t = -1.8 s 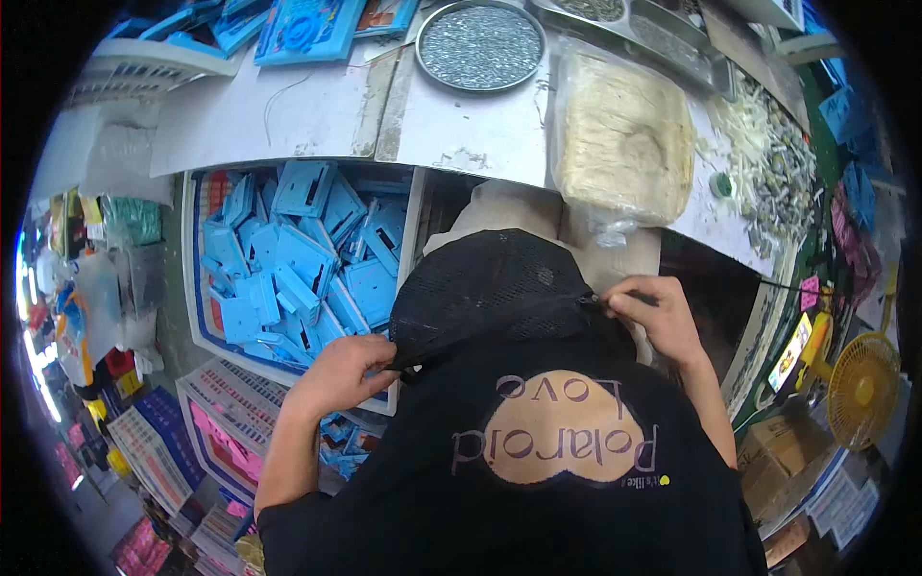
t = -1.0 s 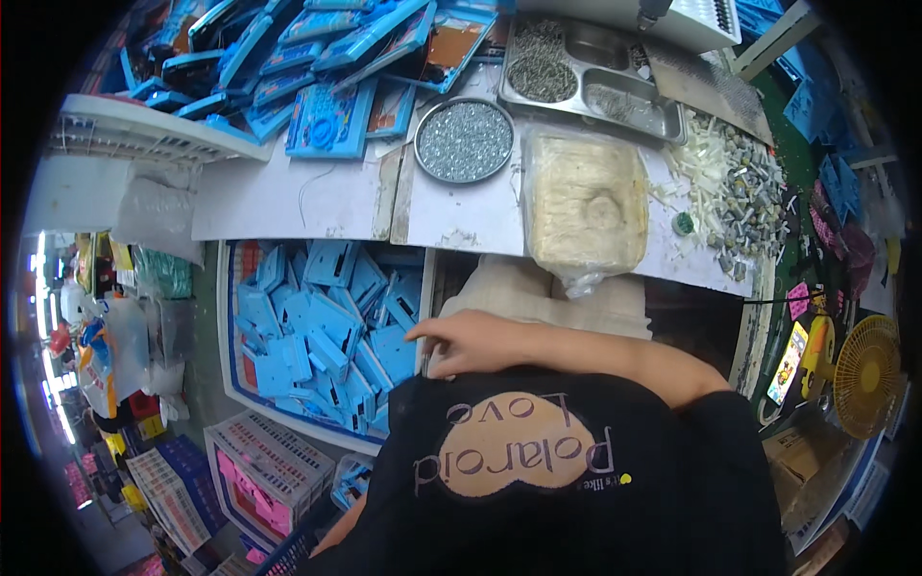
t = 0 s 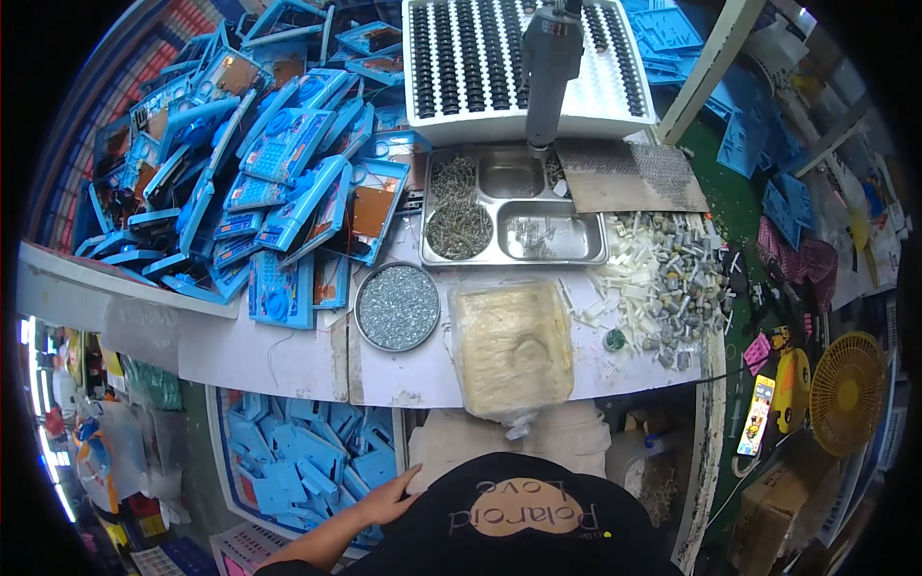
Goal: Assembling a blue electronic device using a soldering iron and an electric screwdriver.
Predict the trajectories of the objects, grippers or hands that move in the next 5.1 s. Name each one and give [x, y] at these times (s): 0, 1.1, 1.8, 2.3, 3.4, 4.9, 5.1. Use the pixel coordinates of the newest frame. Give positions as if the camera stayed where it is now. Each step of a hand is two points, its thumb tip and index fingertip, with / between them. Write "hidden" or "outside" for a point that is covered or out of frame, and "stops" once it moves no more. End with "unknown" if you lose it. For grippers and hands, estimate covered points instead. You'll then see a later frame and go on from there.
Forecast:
blue device casing with circuit board: [305, 202] [326, 181] [284, 117] [536, 360] [521, 347] [525, 352] [520, 356]
left hand: [422, 495]/[418, 472] [335, 204]/[318, 195] [196, 144]/[225, 138] [491, 318]/[505, 309] [509, 415]/[523, 389] [481, 421]/[482, 408] [479, 424]/[482, 409]
right hand: [602, 522]/[601, 524] [606, 424]/[605, 409] [553, 394]/[548, 388] [583, 316]/[550, 329] [567, 402]/[587, 351] [641, 230]/[644, 221] [640, 59]/[640, 50]

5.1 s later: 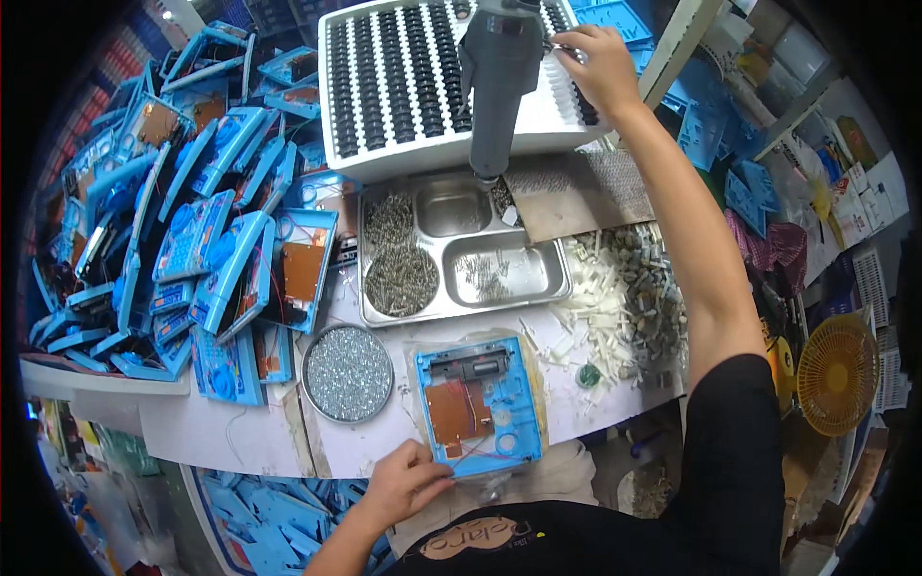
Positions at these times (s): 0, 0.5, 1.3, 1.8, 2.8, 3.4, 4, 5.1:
white plastic slider: hidden hidden hidden [581, 325] [508, 305] [518, 362] [526, 417] [587, 423]
left hand: [450, 486]/[448, 472] [449, 486]/[447, 472] [445, 488]/[443, 472] [481, 294]/[471, 289] [494, 308]/[491, 301] [490, 292]/[492, 308] [489, 417]/[506, 411] [510, 412]/[510, 407]

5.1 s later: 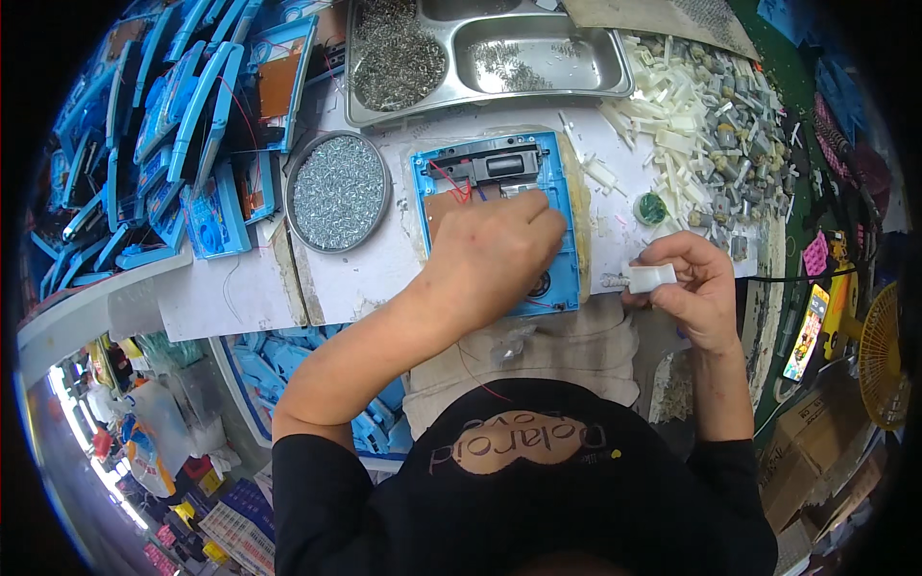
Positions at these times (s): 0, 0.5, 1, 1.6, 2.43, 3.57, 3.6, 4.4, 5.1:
white plastic slider: [648, 276] [573, 248] [547, 247] [544, 246] [539, 244] hidden hidden [544, 243] [544, 243]
small gray motor: hidden hidden hidden hidden hidden [636, 210] [637, 216] [714, 245] [654, 203]
left hand: [547, 243]/[547, 235] [500, 239]/[502, 227] [503, 239]/[501, 230] [537, 243]/[536, 235] [505, 232]/[501, 223] [627, 233]/[610, 218] [631, 242]/[610, 226] [599, 7]/[595, 3] [497, 303]/[503, 290]
right hand: [653, 294]/[642, 251] [596, 268]/[596, 240] [568, 269]/[564, 239] [568, 281]/[563, 254] [558, 264]/[553, 238] [649, 240]/[653, 210] [653, 255]/[656, 227] [707, 270]/[705, 213] [669, 216]/[650, 182]

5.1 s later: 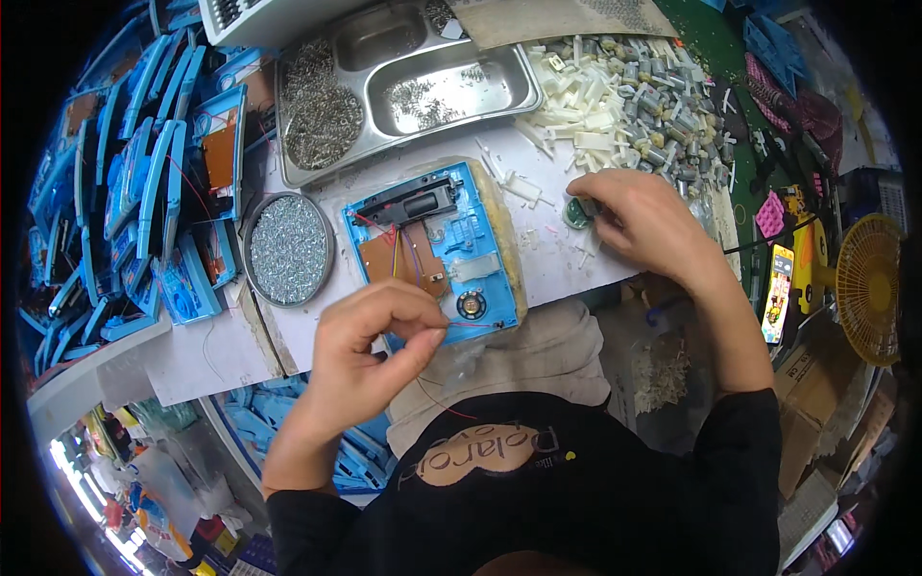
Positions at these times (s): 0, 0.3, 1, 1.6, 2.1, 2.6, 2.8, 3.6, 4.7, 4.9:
small gray motor: [585, 206] [586, 208] [496, 287] [494, 310] [493, 303] [484, 229] [475, 228] hidden hidden hidden
left hand: [435, 332]/[438, 319] [479, 334]/[484, 318] [485, 321]/[473, 284] [473, 323]/[461, 306] [473, 317]/[462, 306] [346, 273]/[324, 263] [360, 278]/[345, 269] [382, 258]/[366, 237] [438, 259]/[444, 218] [435, 244]/[439, 214]
right hand: [602, 215]/[577, 186] [591, 233]/[571, 186] [510, 313]/[485, 261] [504, 324]/[483, 300] [511, 318]/[492, 295] [508, 237]/[491, 209] [494, 237]/[483, 213] [429, 246]/[410, 234] [459, 233]/[462, 223] [457, 235]/[460, 226]

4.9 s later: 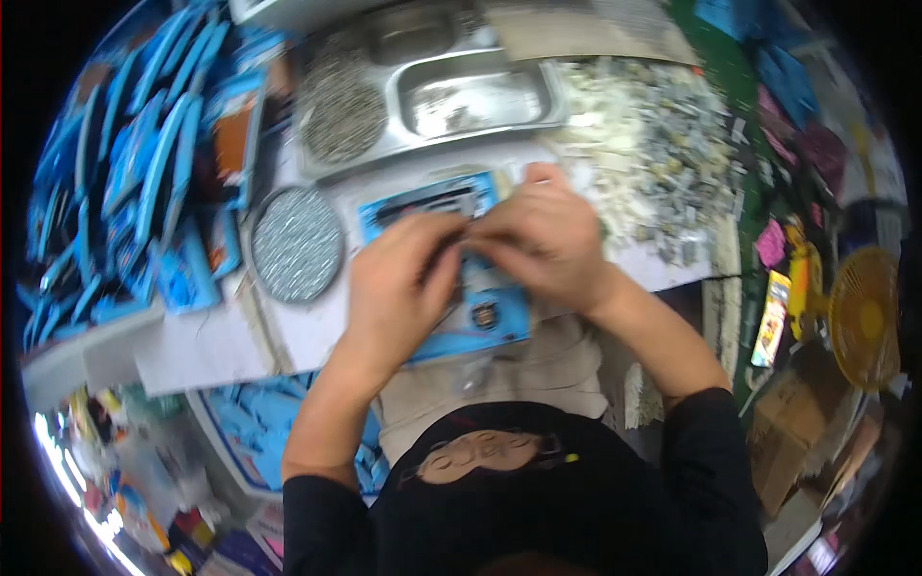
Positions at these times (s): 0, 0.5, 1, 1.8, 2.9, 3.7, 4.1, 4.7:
soldering iron: hidden hidden [758, 258] [606, 294] [612, 292] [604, 282] [598, 281] [595, 301]
left hand: [453, 251]/[460, 222] [449, 252]/[451, 243] [471, 255]/[467, 250] [474, 258]/[471, 251] [470, 256]/[474, 244] [470, 246]/[480, 237] stops
right hand: [477, 245]/[481, 236] [783, 164]/[782, 169] [767, 257]/[768, 245] [603, 305]/[610, 282] [611, 304]/[618, 279] [600, 294]/[606, 269] [593, 291]/[601, 268] [586, 303]/[589, 291]

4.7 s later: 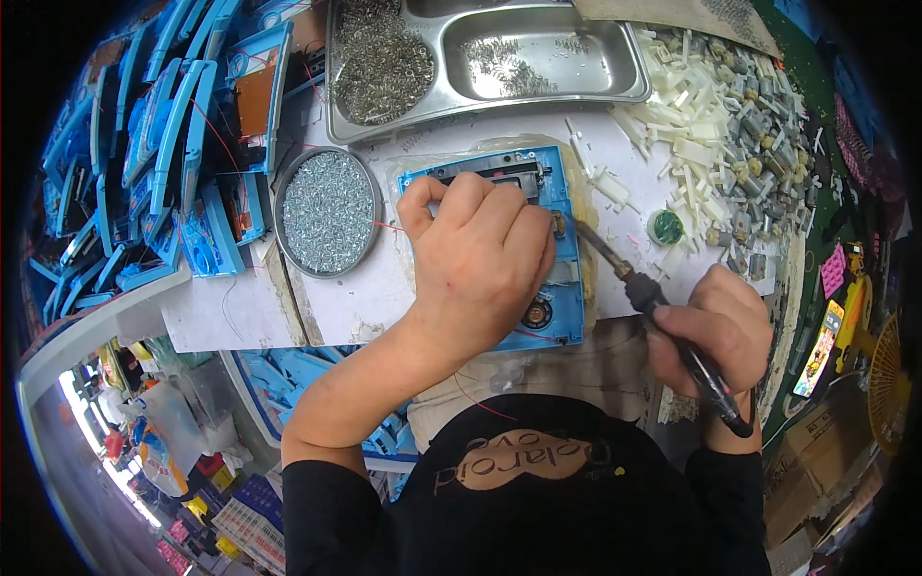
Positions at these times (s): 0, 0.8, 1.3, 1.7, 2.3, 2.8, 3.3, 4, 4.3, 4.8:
soldering iron: [664, 320] [646, 317] [668, 315] [670, 310] [669, 308] [679, 303] [691, 245] [541, 151] [539, 162] [653, 299]
left hand: [533, 228]/[539, 225] [534, 227]/[541, 226] [535, 228]/[532, 230] [535, 228]/[532, 230] [531, 232]/[541, 222] [520, 239]/[522, 213] [457, 228]/[448, 218] [491, 208]/[477, 195] [486, 221]/[475, 211] [483, 228]/[469, 225]
right hand: [652, 316]/[661, 310] [641, 321]/[651, 315] [655, 317]/[669, 308] [659, 313]/[673, 302] [656, 314]/[672, 300] [671, 311]/[688, 294] [697, 269]/[718, 223] [510, 190]/[501, 113] [504, 202]/[498, 132] [629, 303]/[653, 279]

